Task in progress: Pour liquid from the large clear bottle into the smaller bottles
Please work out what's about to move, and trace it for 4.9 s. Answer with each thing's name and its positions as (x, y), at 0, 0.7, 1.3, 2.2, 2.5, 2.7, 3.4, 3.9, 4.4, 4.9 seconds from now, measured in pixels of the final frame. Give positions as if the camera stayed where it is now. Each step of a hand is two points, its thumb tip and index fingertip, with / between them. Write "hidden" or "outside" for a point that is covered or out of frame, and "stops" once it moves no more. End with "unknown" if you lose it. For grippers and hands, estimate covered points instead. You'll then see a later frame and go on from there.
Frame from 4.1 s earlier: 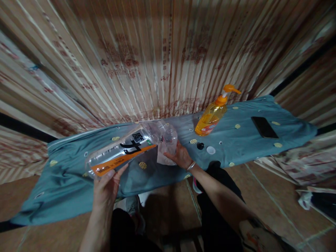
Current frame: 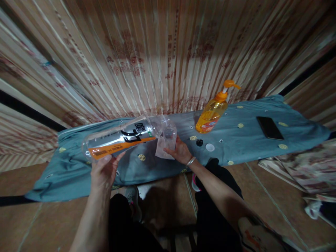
left hand: (112, 153)/(104, 141) (112, 153)/(101, 139) (111, 154)/(104, 147) (108, 155)/(102, 150) (107, 155)/(100, 146) (107, 156)/(99, 145) (108, 156)/(99, 152) (107, 156)/(98, 148) (110, 157)/(98, 147) (112, 159)/(97, 145)

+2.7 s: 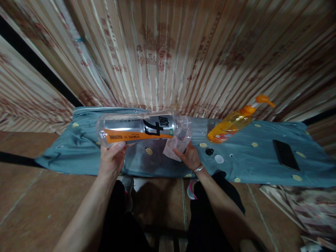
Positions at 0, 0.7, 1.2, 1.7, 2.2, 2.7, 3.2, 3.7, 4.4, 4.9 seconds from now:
left hand: (126, 140)/(118, 128) (127, 141)/(118, 135) (125, 141)/(117, 131) (128, 143)/(117, 129) (130, 145)/(117, 128) (131, 144)/(118, 129) (131, 144)/(119, 131) (132, 145)/(119, 135) (132, 144)/(119, 128) (134, 145)/(119, 127)

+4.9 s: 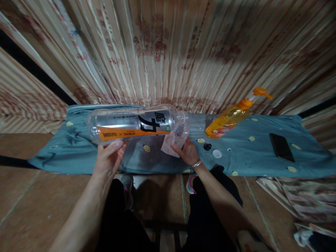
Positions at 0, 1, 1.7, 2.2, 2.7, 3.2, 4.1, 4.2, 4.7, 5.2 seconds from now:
left hand: (128, 142)/(113, 124) (129, 142)/(114, 125) (129, 142)/(113, 124) (128, 142)/(113, 124) (127, 141)/(115, 128) (128, 142)/(114, 130) (128, 142)/(113, 131) (127, 141)/(113, 131) (128, 141)/(115, 126) (127, 141)/(114, 125)

